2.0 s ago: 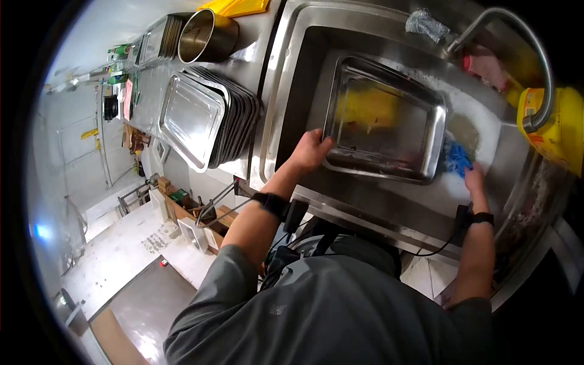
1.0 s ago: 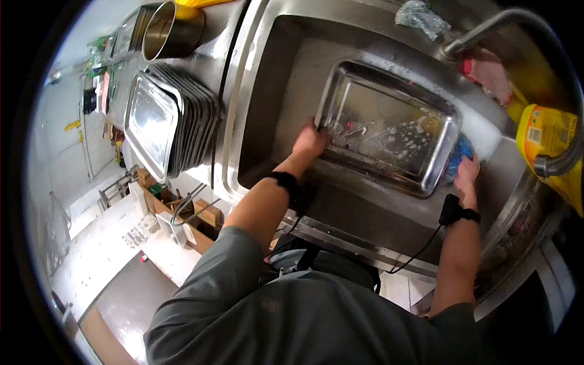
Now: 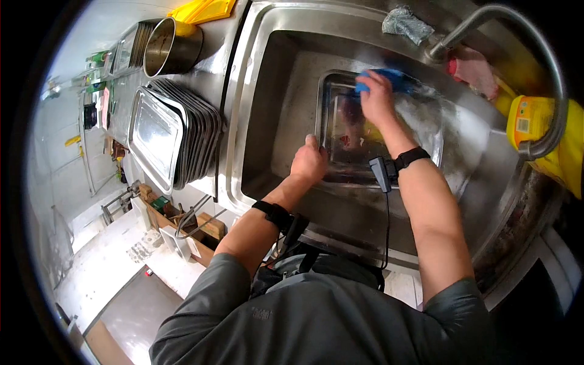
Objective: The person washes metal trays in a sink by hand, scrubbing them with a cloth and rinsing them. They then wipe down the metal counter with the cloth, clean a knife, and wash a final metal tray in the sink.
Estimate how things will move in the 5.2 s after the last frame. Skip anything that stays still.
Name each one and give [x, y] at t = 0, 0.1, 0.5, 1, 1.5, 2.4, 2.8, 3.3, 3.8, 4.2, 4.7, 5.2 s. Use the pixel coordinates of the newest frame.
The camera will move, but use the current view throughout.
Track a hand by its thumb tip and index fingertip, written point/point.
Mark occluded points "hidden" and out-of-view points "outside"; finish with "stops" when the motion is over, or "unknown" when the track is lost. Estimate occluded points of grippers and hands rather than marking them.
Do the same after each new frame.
deep stainless steel tray: [378, 130] [378, 129] [365, 136] [366, 134] [365, 130] [357, 126] [361, 123] [352, 126] [357, 126] [359, 127] [363, 128] [359, 123]
blue cloth: [380, 79] [372, 84] [451, 152] [444, 131] [404, 105] [353, 78] [316, 101] [450, 164] [414, 98] [326, 73] [311, 152] [395, 171]
left hand: [322, 148]/[314, 145] [320, 143]/[311, 140] [309, 131]/[300, 141] [311, 132]/[303, 140] [316, 143]/[307, 144] [318, 135]/[308, 139] [319, 130]/[309, 136] [295, 121]/[295, 129] [306, 120]/[305, 129] [313, 117]/[312, 127] [316, 110]/[315, 118] [317, 105]/[308, 115]
right hand: [363, 88]/[360, 76] [363, 98]/[359, 88] [459, 152]/[469, 147] [442, 130]/[448, 123] [396, 113]/[404, 104] [357, 68]/[354, 57] [321, 95]/[318, 89] [450, 160]/[456, 156] [417, 96]/[423, 90] [326, 75]/[329, 71] [310, 162]/[312, 153] [406, 186]/[404, 174]

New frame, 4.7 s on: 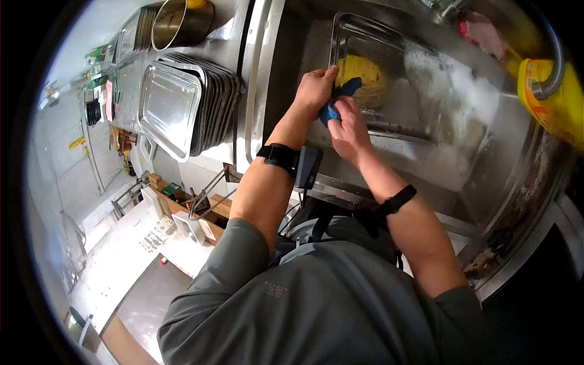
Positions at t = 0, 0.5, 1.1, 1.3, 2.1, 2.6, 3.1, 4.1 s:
blue cloth: [336, 103] [414, 130] [436, 91] [412, 58] [414, 90] [422, 73] [352, 47] [414, 114]
left hand: [337, 65]/[334, 75] [338, 60]/[329, 72] [327, 74]/[325, 87] [333, 71]/[328, 82] [338, 71]/[331, 85] [343, 83]/[328, 85] [334, 70]/[328, 80] [339, 74]/[340, 87]
right hand: [335, 112]/[336, 104] [425, 144]/[422, 133] [437, 90]/[440, 84] [412, 56]/[416, 53] [423, 88]/[425, 80] [416, 74]/[424, 70] [337, 57]/[338, 53] [420, 123]/[420, 113]

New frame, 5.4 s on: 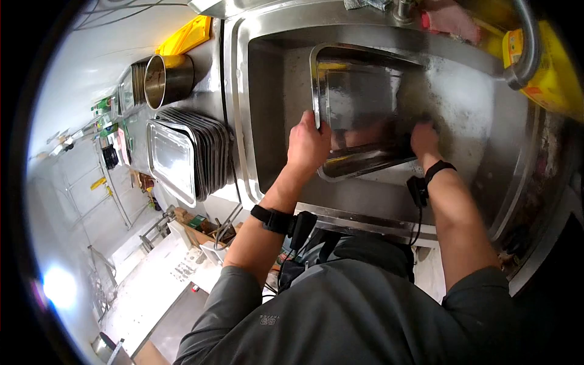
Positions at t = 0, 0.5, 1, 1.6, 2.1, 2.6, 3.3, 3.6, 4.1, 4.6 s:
deep stainless steel tray: [367, 109] [363, 106] [358, 120] [363, 118] [365, 117] [360, 110] [359, 109] [357, 110] [357, 113] [371, 115]
blue cloth: [422, 127] [409, 66] [378, 54] [425, 88] [361, 78] [319, 104] [411, 117] [407, 90] [340, 76] [362, 140]
left hand: [324, 119]/[314, 120] [322, 124]/[311, 123] [319, 138]/[310, 141] [321, 131]/[312, 135] [324, 128]/[311, 130] [299, 103]/[314, 112] [314, 107]/[308, 118] [316, 116]/[306, 120] [309, 104]/[307, 114] [336, 119]/[328, 122]
right hand: [416, 130]/[421, 128] [405, 64]/[411, 61] [373, 67]/[371, 49] [425, 94]/[426, 90] [352, 88]/[351, 76] [315, 123]/[312, 112] [412, 136]/[412, 128] [410, 99]/[412, 98] [332, 83]/[338, 66] [381, 160]/[371, 146]

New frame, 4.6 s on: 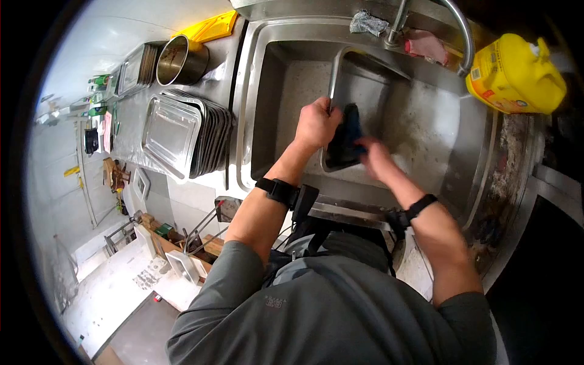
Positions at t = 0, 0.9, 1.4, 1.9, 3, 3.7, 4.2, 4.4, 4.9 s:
deep stainless steel tray: [363, 105] [335, 123] [333, 111] [351, 103] [350, 101] [353, 106] [348, 104] [348, 101] [341, 94]
blue cloth: [349, 135] [424, 140] [349, 122] [328, 59] [354, 68] [376, 135] [398, 93] [370, 77] [334, 105]
left hand: [338, 105]/[330, 108] [291, 128]/[287, 112] [281, 119]/[291, 134] [306, 107]/[306, 120] [309, 97]/[312, 112] [305, 101]/[310, 112] [304, 104]/[308, 122] [302, 103]/[312, 121] [312, 98]/[330, 111]
right hand: [364, 152]/[357, 140] [424, 141]/[424, 130] [348, 135]/[350, 121] [324, 62]/[329, 51] [350, 67]/[354, 58] [369, 130]/[382, 129] [397, 77]/[397, 75] [365, 76]/[368, 67] [323, 121]/[324, 113]

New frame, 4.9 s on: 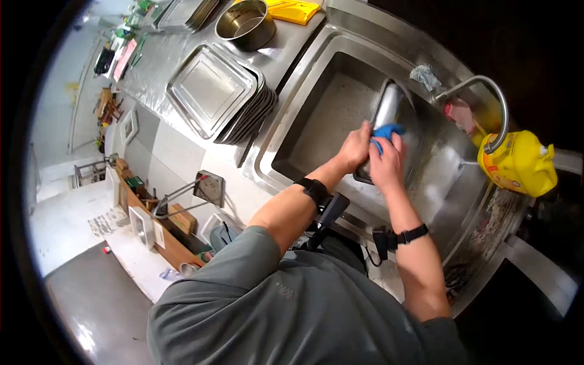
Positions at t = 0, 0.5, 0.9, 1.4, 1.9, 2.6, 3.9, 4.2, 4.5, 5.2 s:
deep stainless steel tray: [391, 128] [421, 163] [394, 175] [378, 181] [390, 178] [403, 176] [405, 189] [410, 196] [404, 215] [328, 148]
blue cloth: [386, 135] [441, 195] [446, 177] [451, 175] hidden hidden hidden hidden [435, 210] [423, 219]
left hand: [367, 120]/[373, 137] [408, 184]/[398, 183] [395, 211]/[385, 198] [376, 220]/[370, 207] [390, 222]/[388, 208] [404, 226]/[398, 212] [405, 249]/[403, 236] [403, 250]/[402, 234] [388, 270]/[389, 256] [323, 257]/[323, 247]
right hand: [373, 144]/[375, 137] [455, 175]/[454, 176] [461, 161]/[448, 148] [455, 155]/[448, 145] [436, 161]/[427, 152] [442, 165]/[428, 156] [439, 173]/[426, 164] [443, 173]/[431, 164] [438, 187]/[433, 188] [430, 198]/[425, 210]

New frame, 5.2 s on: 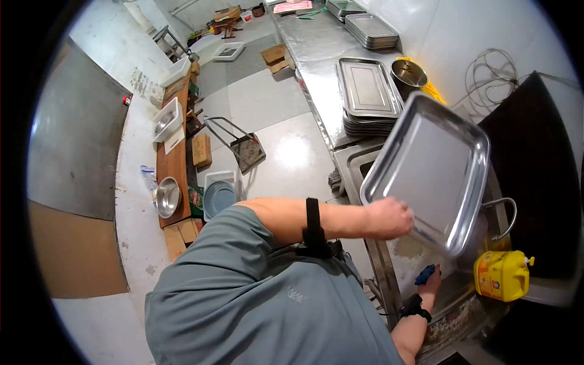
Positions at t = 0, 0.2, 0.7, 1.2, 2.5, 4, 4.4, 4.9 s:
deep stainless steel tray: [431, 172] [403, 122] [368, 85] stops
blue cloth: [425, 275] [425, 274] [422, 267] [434, 256] [423, 199] [317, 80] [338, 58] [346, 52]
left hand: [396, 225]/[398, 219] [390, 178]/[391, 172] [381, 123]/[377, 124] [403, 161]/[406, 149] [419, 184]/[419, 203] [254, 51]/[256, 52] [271, 38]/[271, 41] [293, 18]/[292, 23]
right hand: [438, 262]/[432, 268] [440, 261]/[433, 264] [432, 253]/[427, 258] [448, 248]/[439, 248] [447, 196]/[442, 189] [315, 73]/[324, 73] [343, 50]/[352, 54] [347, 46]/[356, 50]

